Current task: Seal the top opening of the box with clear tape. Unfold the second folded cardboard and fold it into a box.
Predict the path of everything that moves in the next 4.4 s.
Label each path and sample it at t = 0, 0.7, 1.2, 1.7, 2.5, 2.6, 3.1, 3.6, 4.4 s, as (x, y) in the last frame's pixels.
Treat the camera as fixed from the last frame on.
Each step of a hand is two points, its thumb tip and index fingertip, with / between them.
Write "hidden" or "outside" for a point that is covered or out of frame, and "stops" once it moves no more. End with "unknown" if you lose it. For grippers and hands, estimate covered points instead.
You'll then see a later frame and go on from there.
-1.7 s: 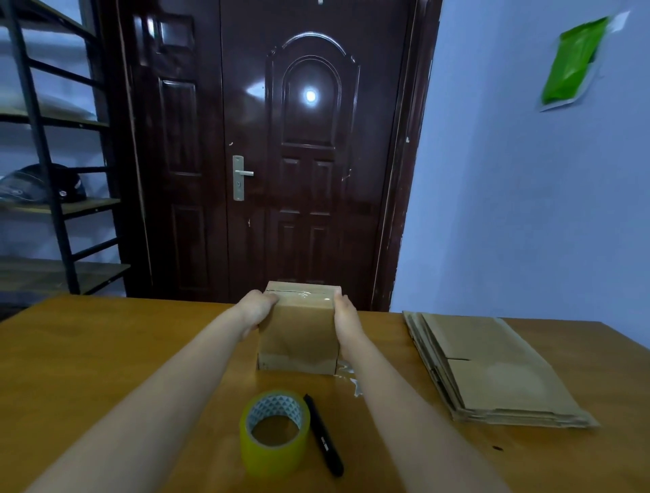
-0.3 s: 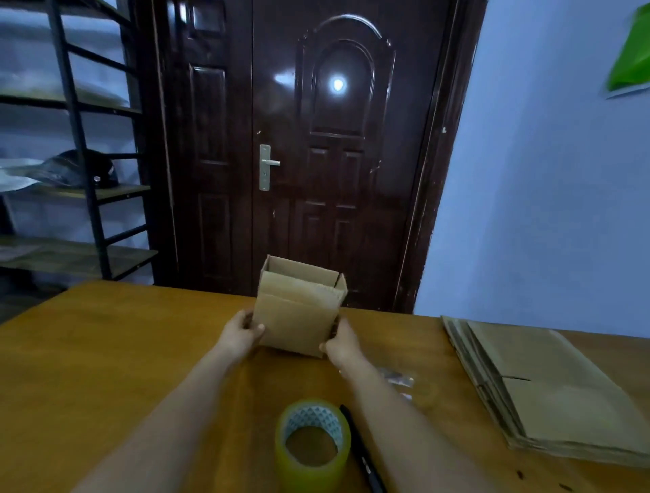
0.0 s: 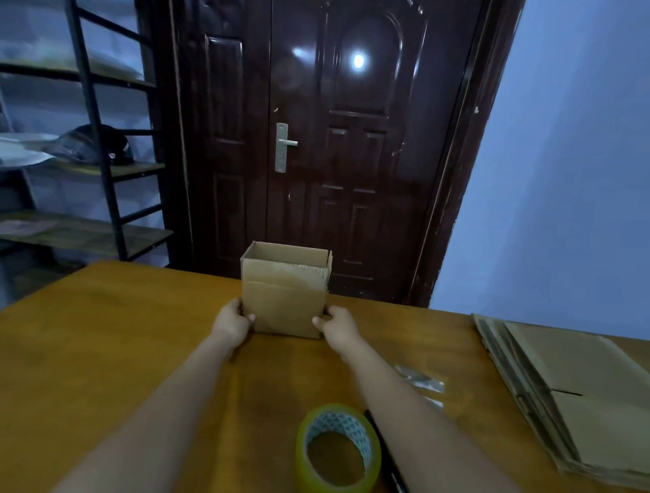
small brown cardboard box: (285, 292) (261, 271) stops
foldable brown cardboard box: (594, 394) (594, 394) (594, 394) (594, 394) (573, 387) (570, 380) (492, 311) (362, 327) (374, 314)
left hand: (250, 315)/(244, 301) (233, 290)/(220, 281) (277, 322)/(279, 307) (470, 331)/(462, 313) (576, 370)/(554, 363) (581, 357)/(553, 346) (481, 297)/(490, 251) (381, 260)/(430, 271) (309, 286)/(338, 287)
right hand: (315, 316)/(321, 306) (286, 293)/(296, 289) (349, 309)/(355, 300) (537, 326)/(539, 320) outside outside (592, 320)/(571, 304) (435, 332)/(469, 298) (421, 302)/(422, 279)

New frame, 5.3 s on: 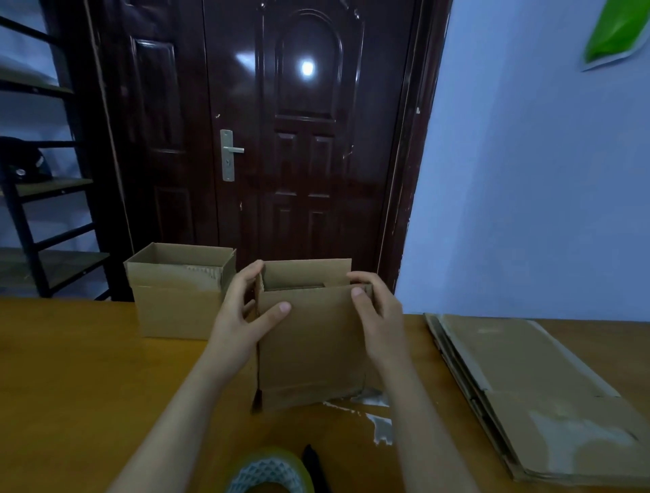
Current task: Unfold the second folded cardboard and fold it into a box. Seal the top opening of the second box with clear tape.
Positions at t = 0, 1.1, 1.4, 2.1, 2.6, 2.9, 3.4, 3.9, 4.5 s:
foldable brown cardboard box: (310, 335) (308, 344) (309, 345) (310, 345) (313, 352) stops
yellowish roll of clear tape: (268, 478) (268, 478) (268, 478) (268, 478) (268, 478) (268, 478) outside (263, 423) (327, 327)
left hand: (290, 306)/(271, 260) (278, 290)/(285, 280) (281, 292)/(282, 279) (283, 292)/(275, 273) (196, 417)/(212, 417) outside (188, 470)/(167, 448) (187, 416)/(196, 391) (237, 293)/(224, 273)
right hand: (354, 288)/(343, 277) (350, 286)/(335, 289) (351, 290)/(340, 280) (349, 278)/(343, 271) (286, 397)/(282, 398) (256, 449)/(259, 446) (267, 454)/(262, 443) (265, 383)/(255, 357) (342, 331)/(322, 274)

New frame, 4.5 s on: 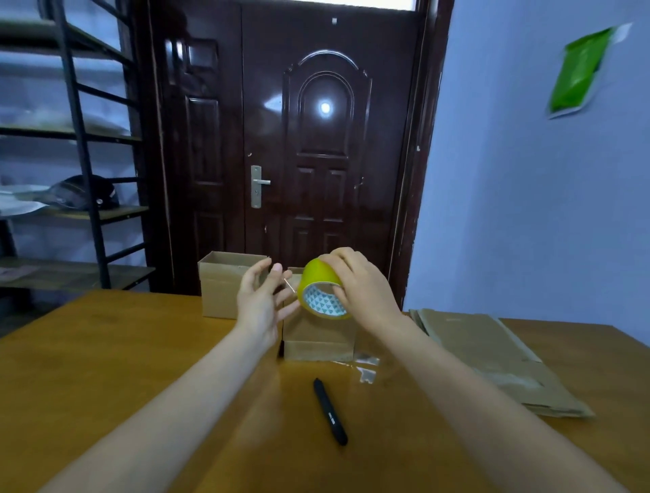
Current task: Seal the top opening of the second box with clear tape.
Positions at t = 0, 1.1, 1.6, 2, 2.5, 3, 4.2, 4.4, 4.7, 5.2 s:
yellowish roll of clear tape: (326, 289) (342, 221) (409, 236) (417, 270) (412, 249) (422, 252) (424, 263) (423, 262) (425, 262) (415, 273)
left hand: (280, 267)/(273, 259) (299, 239)/(281, 218) (279, 225)/(253, 205) (279, 238)/(264, 219) (275, 248)/(249, 236) (289, 259)/(283, 247) (302, 260)/(305, 254) (302, 260)/(307, 256) (304, 260)/(308, 255) (286, 260)/(275, 242)
right hand: (335, 292)/(324, 259) (360, 212)/(351, 186) (430, 218)/(415, 209) (444, 276)/(423, 259) (440, 244)/(417, 229) (448, 252)/(425, 234) (443, 260)/(426, 244) (443, 260)/(426, 244) (442, 260)/(427, 243) (424, 249)/(407, 243)

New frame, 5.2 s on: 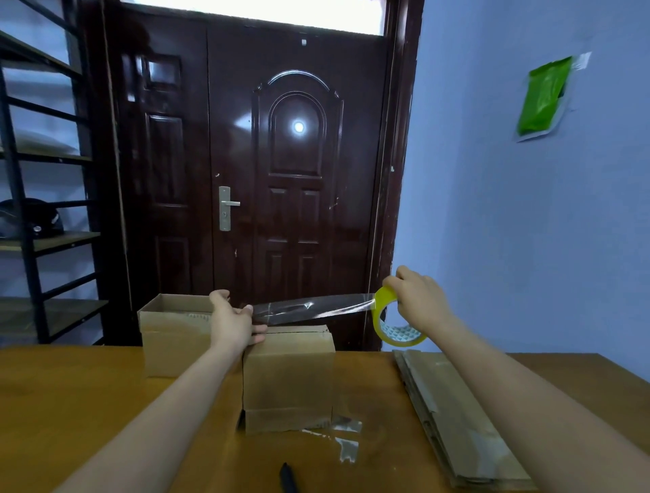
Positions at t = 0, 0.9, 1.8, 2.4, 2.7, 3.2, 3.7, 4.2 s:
yellowish roll of clear tape: (399, 316) (390, 331) (375, 339) (373, 342) (372, 353) (358, 366) stops
left hand: (246, 310)/(232, 287) (247, 318)/(236, 307) (239, 316)/(237, 306) (239, 322)/(239, 309) (238, 322)/(230, 313) (235, 321)/(227, 309) (226, 319)/(207, 296) (223, 333)/(205, 310)
right hand: (409, 290)/(389, 283) (396, 305)/(377, 294) (380, 316)/(359, 303) (377, 318)/(357, 308) (376, 330)/(355, 320) (363, 344)/(344, 331) (366, 343)/(347, 332) (369, 345)/(351, 333)

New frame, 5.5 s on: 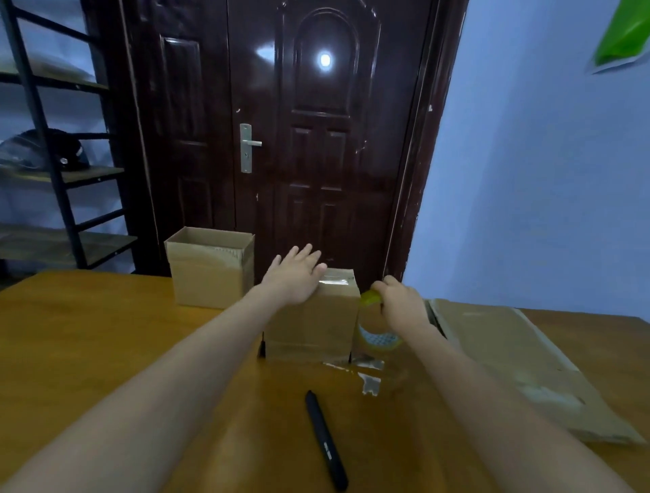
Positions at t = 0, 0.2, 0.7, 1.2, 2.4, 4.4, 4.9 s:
black pen-shaped utility knife: (326, 440) (326, 440) (326, 440) (359, 448) (455, 313) hidden (285, 429)
left hand: (323, 263)/(318, 249) (322, 270)/(320, 257) (322, 270)/(322, 259) (325, 271)/(326, 254) (358, 283)/(363, 290) (359, 283)/(369, 287) (359, 284)/(369, 289)
right hand: (391, 297)/(372, 280) (390, 302)/(375, 281) (371, 330)/(374, 328) (296, 397)/(322, 401) (402, 287)/(388, 289) unknown

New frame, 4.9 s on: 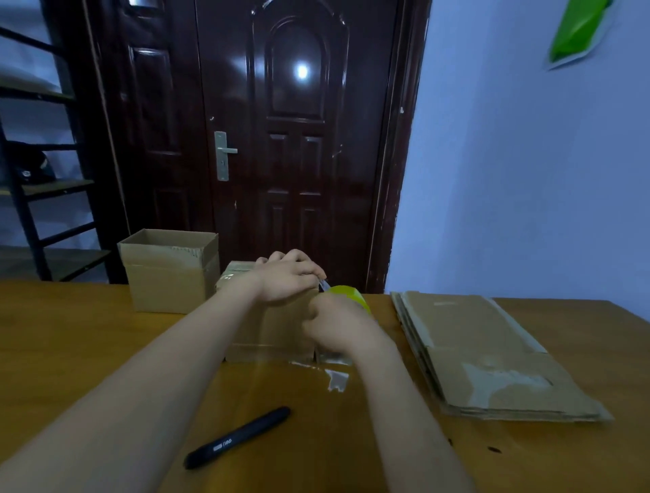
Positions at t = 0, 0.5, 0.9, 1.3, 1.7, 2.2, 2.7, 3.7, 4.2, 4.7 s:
yellowish roll of clear tape: (346, 308) (336, 313) (336, 313) (340, 314) (336, 322) (344, 323) (344, 281) (348, 287) (203, 368) (160, 411)
left hand: (319, 275)/(330, 280) (319, 273)/(331, 278) (319, 272)/(332, 277) (319, 272)/(330, 277) (319, 274)/(330, 280) (324, 279)/(322, 295) (357, 265)/(335, 260) (360, 300)/(363, 295) (187, 391)/(195, 388) (169, 353)/(174, 354)
right hand: (308, 320)/(310, 329) (320, 293)/(332, 273) (323, 292)/(329, 279) (326, 289)/(329, 278) (334, 291)/(331, 284) (346, 291)/(340, 286) (358, 245)/(351, 236) unknown

